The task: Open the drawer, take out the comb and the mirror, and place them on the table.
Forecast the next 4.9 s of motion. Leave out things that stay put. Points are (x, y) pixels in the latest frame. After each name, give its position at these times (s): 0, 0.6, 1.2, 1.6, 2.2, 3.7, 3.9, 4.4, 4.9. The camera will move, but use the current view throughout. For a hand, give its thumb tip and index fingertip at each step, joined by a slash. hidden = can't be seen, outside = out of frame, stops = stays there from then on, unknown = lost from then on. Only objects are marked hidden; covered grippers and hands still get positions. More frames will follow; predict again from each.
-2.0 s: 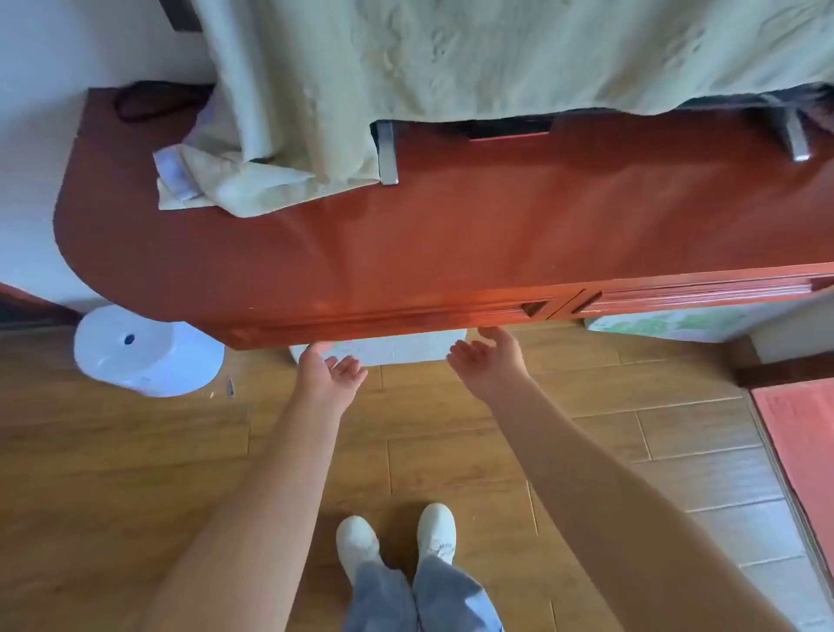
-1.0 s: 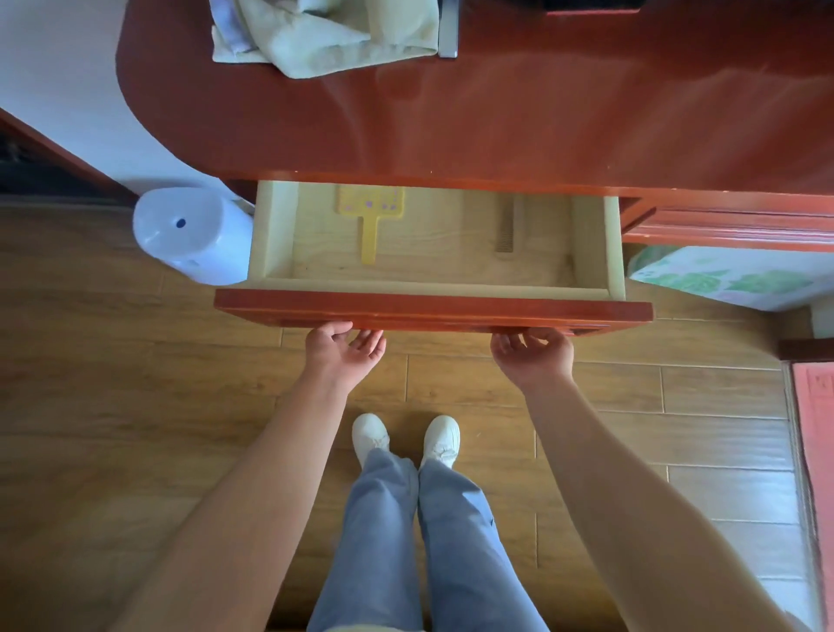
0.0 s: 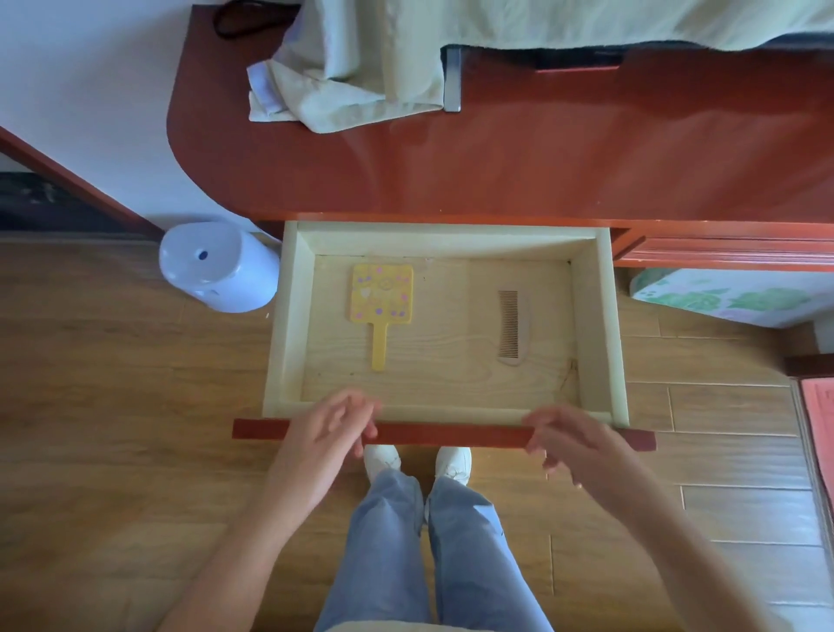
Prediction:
wooden drawer with red front: (443, 434) (443, 434) (443, 434) (443, 434) (443, 434) (440, 439) (439, 422) (438, 327) (442, 282)
yellow hand mirror: (380, 302) (383, 303) (401, 306) (409, 305) (469, 158) (481, 167) stops
cream comb: (513, 326) (513, 318) (509, 321) (506, 319) (578, 181) (571, 162) stops
left hand: (374, 405)/(383, 422) (394, 342)/(370, 335) (394, 343)/(375, 335) (416, 344)/(418, 342) (480, 212)/(478, 208) (428, 446)/(400, 375) (421, 425)/(404, 357) (423, 330)/(400, 255) (424, 276)/(404, 200)
right hand: (538, 434)/(521, 425) (495, 337)/(538, 333) (504, 340)/(526, 335) (512, 342)/(511, 332) (583, 208)/(587, 197) (504, 443)/(535, 385) (502, 437)/(553, 363) (499, 337)/(538, 253) (496, 277)/(547, 208)

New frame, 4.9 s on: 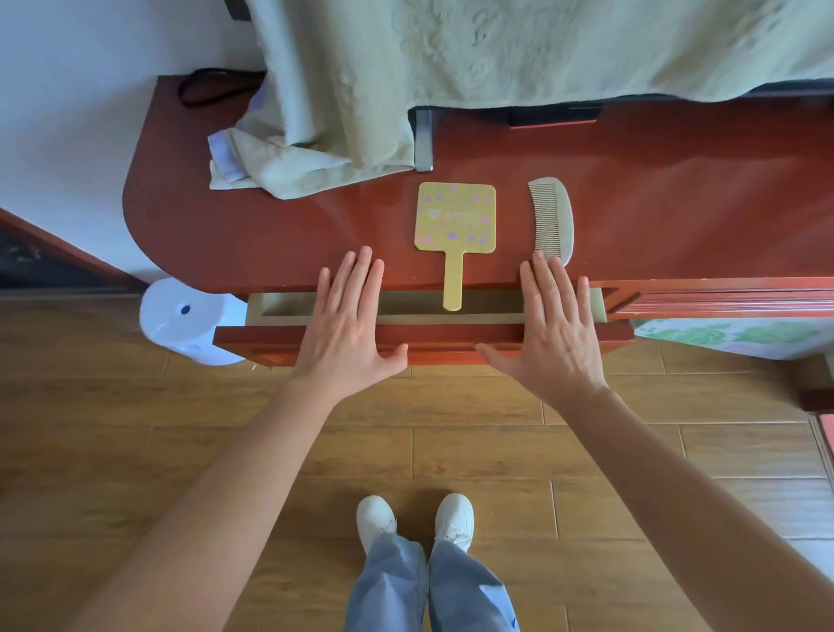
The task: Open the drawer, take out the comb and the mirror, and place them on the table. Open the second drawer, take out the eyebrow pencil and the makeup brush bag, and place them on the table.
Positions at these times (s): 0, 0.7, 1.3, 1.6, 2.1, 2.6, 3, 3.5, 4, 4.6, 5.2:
wooden drawer with red front: (425, 341) (425, 313) (385, 314) stops
wooden drawer with red front: (730, 302) (730, 302) (730, 302) (730, 302) (730, 302) (730, 302) (730, 302) (755, 307) (759, 308) (823, 440) outside
left hand: (400, 345)/(375, 265) (420, 314)/(383, 242) (596, 424)/(563, 296) (766, 515)/(706, 361) outside outside outside/(790, 305) (693, 308)/(696, 314) (685, 316)/(679, 311) (708, 457)/(697, 436) (743, 521)/(739, 521)
right hand: (480, 343)/(530, 267) (497, 316)/(545, 252) (658, 439)/(758, 382) (802, 493)/outside outside outside outside outside/(775, 312) outside/(784, 309) outside/(829, 433) outside

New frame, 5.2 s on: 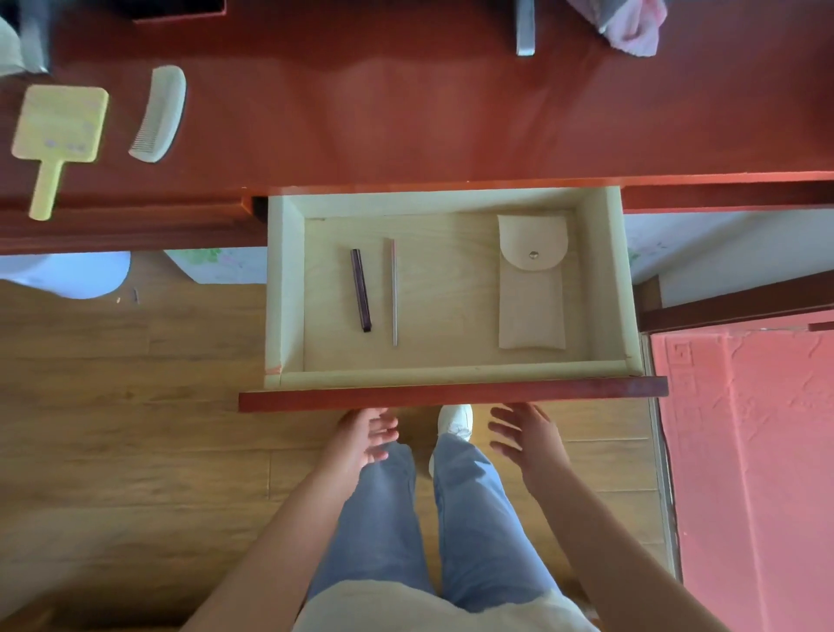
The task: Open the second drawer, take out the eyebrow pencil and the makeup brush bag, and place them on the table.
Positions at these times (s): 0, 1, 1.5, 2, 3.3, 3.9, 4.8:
dark eyebrow pencil: (361, 289) (362, 283) (322, 207) (292, 113) (284, 113) stops
thin pale pink pencil: (394, 292) (395, 295) (416, 232) (390, 125) (412, 120) stops
cream makeup brush pouch: (532, 281) (532, 281) (532, 281) (532, 281) (524, 292) (537, 167) (508, 97)
left hand: (377, 411)/(390, 412) (370, 296)/(356, 297) (329, 216)/(315, 211) (299, 114)/(280, 110) (511, 300)/(492, 263) (494, 133)/(494, 139) (474, 180)/(460, 175)
right hand: (511, 405)/(495, 402) (392, 300)/(408, 305) (410, 247)/(417, 253) (387, 130)/(398, 135) (539, 301)/(557, 293) (570, 217)/(576, 151) (552, 232)/(546, 218)

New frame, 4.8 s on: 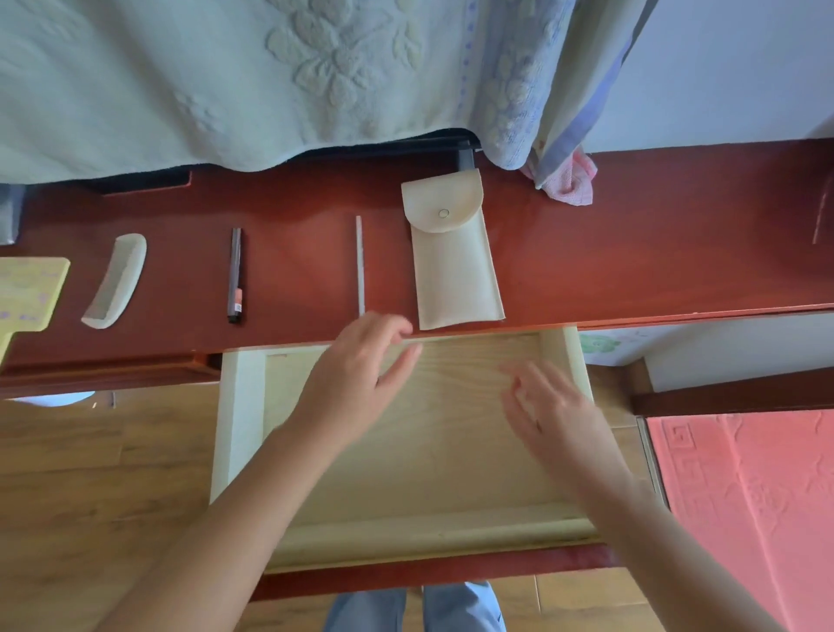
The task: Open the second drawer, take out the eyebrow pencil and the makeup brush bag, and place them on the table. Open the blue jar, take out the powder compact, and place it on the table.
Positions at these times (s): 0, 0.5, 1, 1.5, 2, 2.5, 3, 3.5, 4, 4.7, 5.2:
wooden drawer with red front: (437, 571) (423, 561) (416, 463) (412, 367) (406, 347) (435, 361) stops
left hand: (417, 347)/(407, 333) (369, 584)/(335, 502) (366, 480)/(319, 404) (365, 375)/(323, 302) (369, 341)/(329, 280) (437, 389)/(395, 281) (796, 565)/(773, 344) outside outside outside outside
right hand: (504, 388)/(499, 368) (471, 582)/(512, 488) (461, 477)/(516, 391) (452, 368)/(512, 295) (452, 336)/(499, 279) (518, 399)/(601, 332) outside outside outside outside outside

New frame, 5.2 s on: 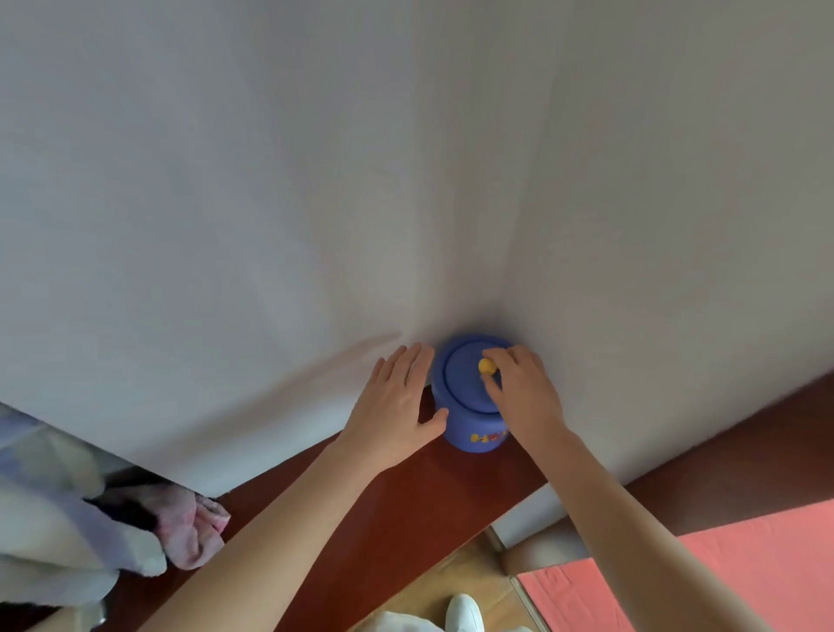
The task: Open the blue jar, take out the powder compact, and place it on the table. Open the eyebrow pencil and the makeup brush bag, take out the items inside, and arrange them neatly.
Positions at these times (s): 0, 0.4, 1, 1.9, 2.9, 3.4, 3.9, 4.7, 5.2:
blue jar lid with yellow knob: (477, 373) (532, 374) (567, 402) (488, 371) (479, 377) (479, 377) hidden hidden hidden
round white powder compact: hidden (478, 386) (491, 398) (374, 487) (363, 501) stops
left hand: (444, 406)/(427, 347) (464, 386)/(471, 361) (477, 379)/(484, 367) (375, 460)/(367, 463) (320, 479)/(291, 451) outside outside unknown
right hand: (487, 371)/(488, 356) (550, 378)/(550, 367) (588, 413)/(588, 397) (499, 368)/(496, 355) (361, 439)/(358, 403) outside/(165, 554) outside unknown

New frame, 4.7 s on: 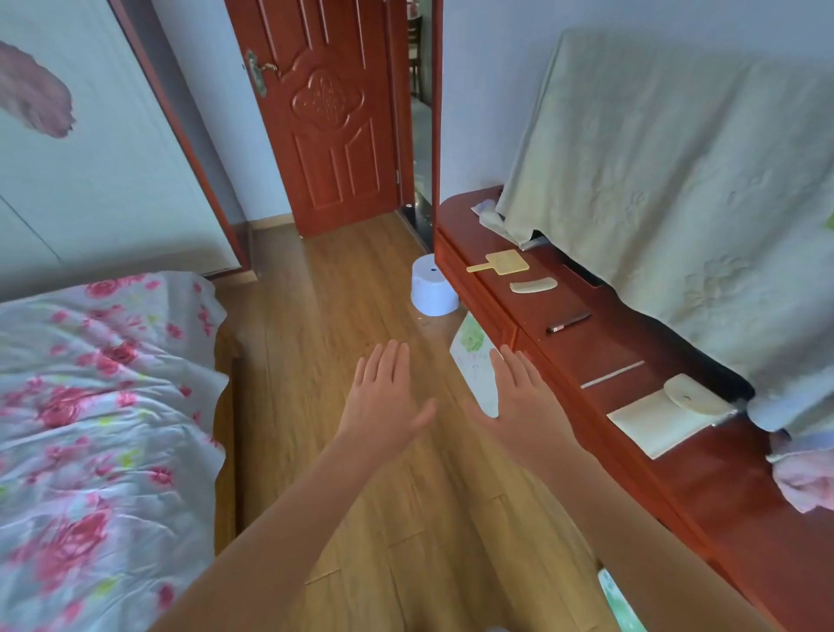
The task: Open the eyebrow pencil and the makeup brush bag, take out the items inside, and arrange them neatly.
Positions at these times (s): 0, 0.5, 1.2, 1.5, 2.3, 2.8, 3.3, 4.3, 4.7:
dark eyebrow pencil: (568, 323) (568, 323) (568, 323) (568, 323) (569, 311) (555, 285) (563, 270) (571, 284) (580, 283)
dark pencil cap: hidden hidden hidden hidden (576, 306) (568, 289) (566, 296) (562, 308) (563, 306)
left hand: (434, 392)/(401, 335) (425, 318)/(408, 271) (501, 278)/(510, 254) (531, 287)/(551, 261) (563, 302)/(568, 302) (574, 293)/(565, 304) (584, 279)/(577, 290) (574, 312)/(569, 305) (593, 315)/(594, 314)
right hand: (465, 404)/(496, 374) (459, 327)/(492, 296) (509, 274)/(554, 264) (538, 283)/(584, 280) (564, 325)/(579, 327) (548, 305)/(541, 303) (556, 299)/(541, 303) (565, 321)/(575, 327) (601, 355)/(611, 362)

